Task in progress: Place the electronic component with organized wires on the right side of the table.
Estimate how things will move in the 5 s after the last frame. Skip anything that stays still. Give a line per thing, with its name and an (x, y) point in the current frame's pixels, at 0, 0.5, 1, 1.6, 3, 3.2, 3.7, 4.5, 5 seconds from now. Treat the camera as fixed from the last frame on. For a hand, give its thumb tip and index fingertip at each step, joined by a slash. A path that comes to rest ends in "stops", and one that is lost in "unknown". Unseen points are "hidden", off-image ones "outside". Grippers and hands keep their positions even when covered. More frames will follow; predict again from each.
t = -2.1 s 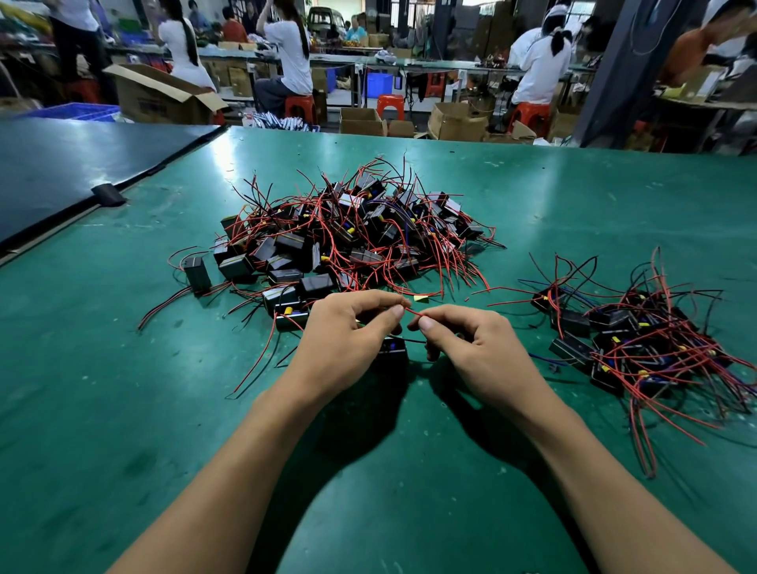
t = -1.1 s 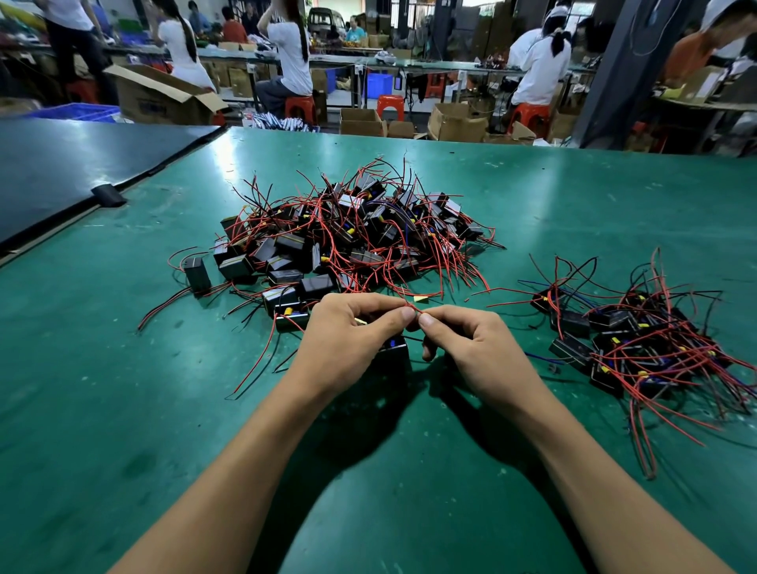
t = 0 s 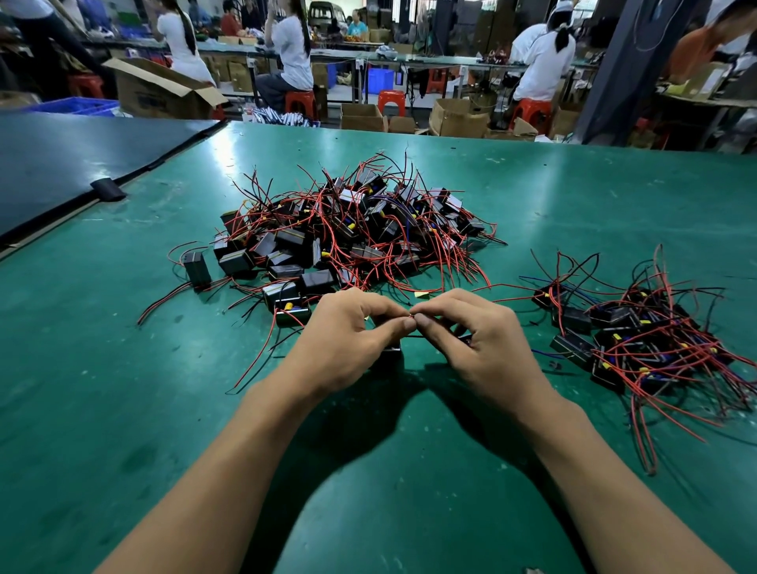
black box component with wires: (392, 350) (396, 359) (398, 365) (392, 360) (392, 361) (392, 360) (390, 359) (379, 352) (381, 358)
left hand: (410, 320)/(413, 321) (414, 327)/(419, 326) (418, 335)/(421, 333) (411, 326)/(414, 328) (412, 328)/(415, 326) (416, 330)/(419, 328) (412, 328)/(415, 328) (350, 325)/(375, 327) (404, 343)/(403, 340)
right hand: (418, 319)/(413, 314) (424, 323)/(428, 329) (425, 327)/(430, 349) (414, 339)/(415, 323) (422, 325)/(425, 336) (421, 326)/(429, 344) (414, 335)/(417, 327) (427, 324)/(415, 323) (426, 319)/(410, 321)

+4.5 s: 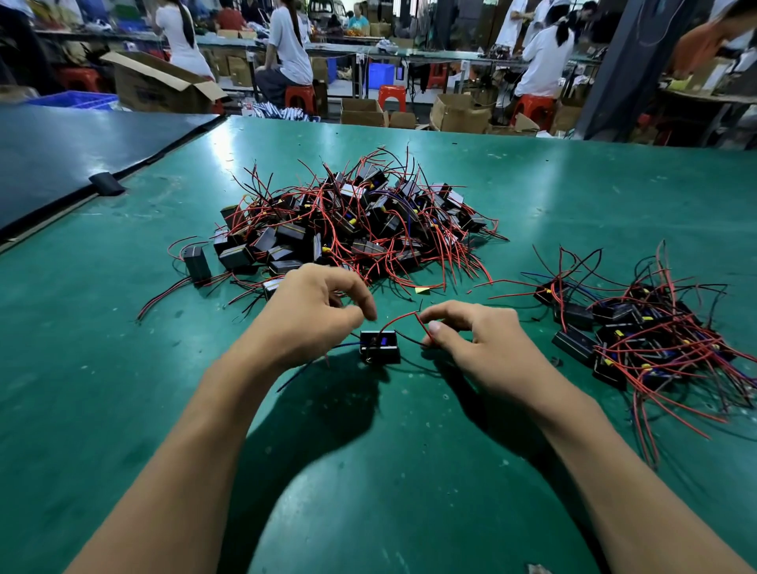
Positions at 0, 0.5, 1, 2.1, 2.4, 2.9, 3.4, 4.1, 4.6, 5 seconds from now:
black box component with wires: (380, 347) (382, 353) (389, 352) (392, 342) (397, 341) (397, 341) (395, 350) hidden hidden hidden
left hand: (350, 320)/(376, 322) (406, 338)/(404, 335) (413, 325)/(414, 324) (404, 304)/(413, 294) (407, 303)/(413, 292) (409, 302)/(413, 292) (414, 313)/(417, 309) (426, 324)/(425, 320) (421, 320)/(422, 316) (420, 321)/(421, 316)
right hand: (428, 319)/(416, 318) (427, 314)/(411, 316) (437, 297)/(424, 300) (423, 315)/(429, 312) (426, 311)/(429, 312) (422, 314)/(425, 316) (422, 308)/(422, 307) (425, 310)/(436, 334) (425, 325)/(426, 306) (425, 325)/(420, 310)

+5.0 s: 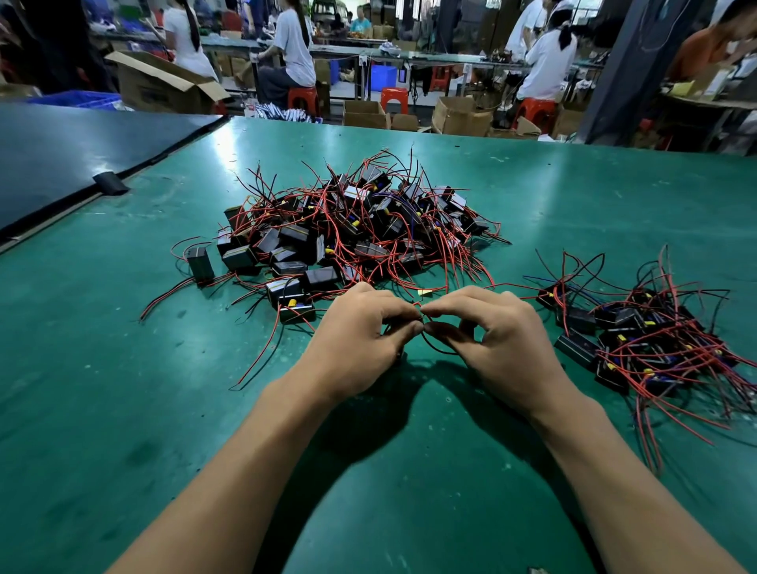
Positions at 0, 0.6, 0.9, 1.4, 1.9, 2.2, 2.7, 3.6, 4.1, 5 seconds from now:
left hand: (423, 323)/(425, 318) (422, 325)/(424, 323) (429, 328)/(428, 327) (425, 325)/(428, 320) (427, 330)/(431, 326) (427, 324)/(433, 321) (426, 320)/(426, 315) (425, 326)/(429, 319) (415, 320)/(419, 307) (431, 334)/(436, 330)
right hand: (428, 327)/(424, 312) (425, 321)/(428, 324) (428, 319)/(440, 337) (437, 322)/(431, 321) (427, 329)/(434, 331) (427, 316)/(433, 336) (426, 326)/(427, 308) (428, 320)/(427, 315) (430, 320)/(419, 305) (433, 327)/(440, 346)

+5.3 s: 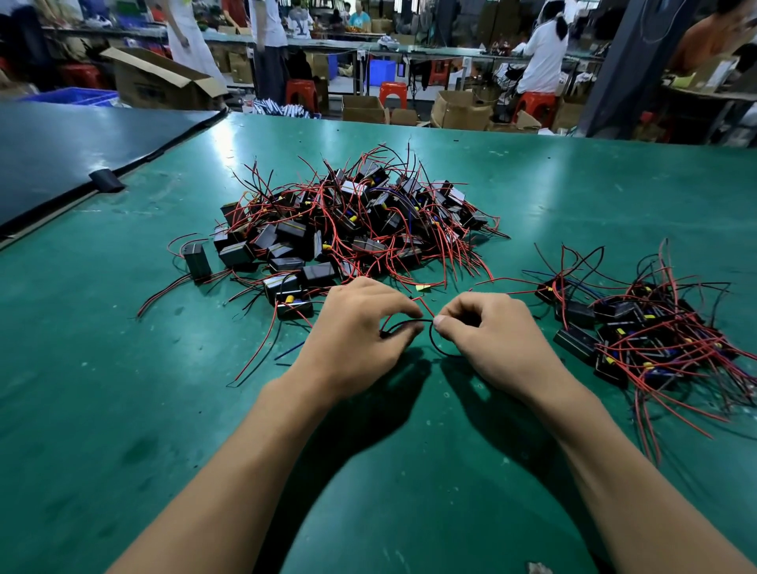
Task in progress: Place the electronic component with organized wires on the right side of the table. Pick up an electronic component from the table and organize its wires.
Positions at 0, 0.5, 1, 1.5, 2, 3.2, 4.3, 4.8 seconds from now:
black box component with wires: hidden (432, 327) (495, 314) (536, 306) hidden (554, 317) stops
black box component with wires and yellow dot: (293, 308) (293, 308) (293, 308) (293, 308) (289, 303) (351, 323) (374, 309) (391, 341)
black box component with wires: hidden hidden hidden hidden hidden hidden (442, 346) (467, 338)
left hand: (417, 323)/(418, 315) (389, 313)/(393, 296) (380, 316)/(383, 307) (381, 316)/(385, 310) (366, 300)/(367, 291) (360, 307)/(353, 310) (363, 309)/(371, 277) (387, 321)/(376, 318)
right hand: (435, 318)/(445, 334) (460, 281)/(460, 280) (442, 312)/(439, 295) (523, 304)/(520, 287) (488, 303)/(519, 280) (434, 318)/(431, 317) (430, 344)/(438, 328) (444, 342)/(443, 323)

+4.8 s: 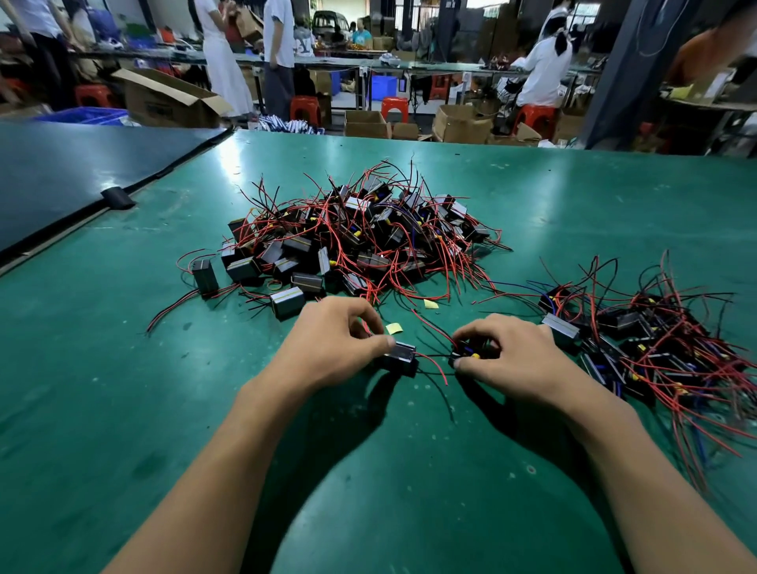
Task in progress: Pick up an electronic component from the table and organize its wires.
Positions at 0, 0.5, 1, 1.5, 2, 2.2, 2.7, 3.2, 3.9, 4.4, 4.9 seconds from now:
black box component with wires and yellow dot: (399, 356) (400, 353) (386, 351) (383, 346) hidden hidden hidden hidden hidden hidden hidden
black box component with wires: (473, 352) (465, 342) (481, 349) (459, 352) (468, 336) (459, 338) (460, 339) (463, 339) (465, 375) (455, 377) (464, 378)
left hand: (394, 336)/(383, 333) (417, 356)/(415, 334) (416, 352)/(415, 335) (403, 337)/(412, 327) (405, 309)/(408, 304) (405, 307)/(407, 300) (412, 311)/(414, 304) (420, 312)/(419, 309) (431, 323)/(432, 319) (423, 319)/(422, 318) (428, 334)/(426, 330)
right hand: (450, 356)/(449, 337) (446, 350)/(456, 333) (450, 349)/(454, 342) (430, 343)/(430, 332) (433, 324)/(430, 327) (427, 331)/(419, 327) (428, 329)/(419, 325) (430, 331)/(422, 326) (429, 317)/(427, 318) (426, 326)/(427, 326) (429, 335)/(422, 324)

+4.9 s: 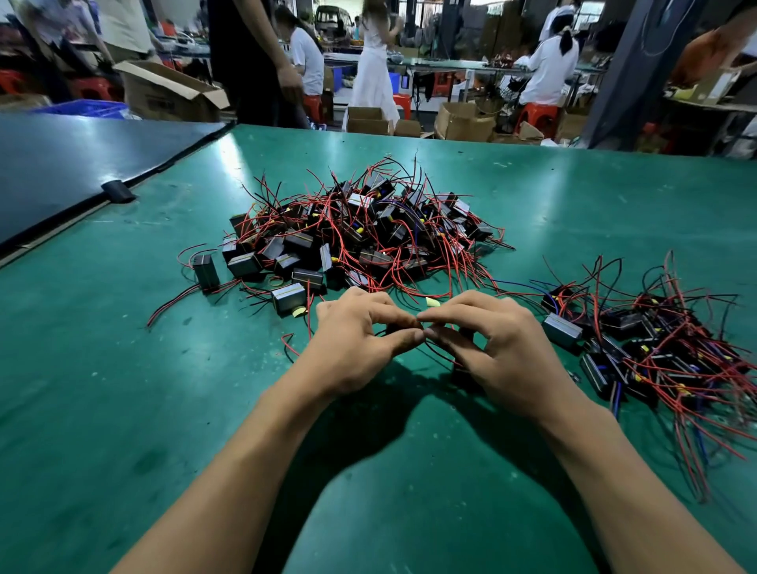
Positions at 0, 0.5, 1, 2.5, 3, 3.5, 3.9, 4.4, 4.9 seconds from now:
left hand: (429, 330)/(427, 326) (435, 331)/(434, 329) (428, 328)/(428, 325) (426, 329)/(426, 327) (400, 318)/(405, 328) (400, 375)/(403, 372) (405, 339)/(395, 362) (406, 343)/(405, 352) (407, 339)/(408, 343)
right hand: (429, 332)/(423, 320) (429, 327)/(434, 345) (430, 341)/(430, 334) (428, 325)/(430, 331) (447, 316)/(443, 324) (421, 352)/(422, 347) (431, 346)/(432, 342) (429, 339)/(426, 339) (430, 333)/(426, 335)

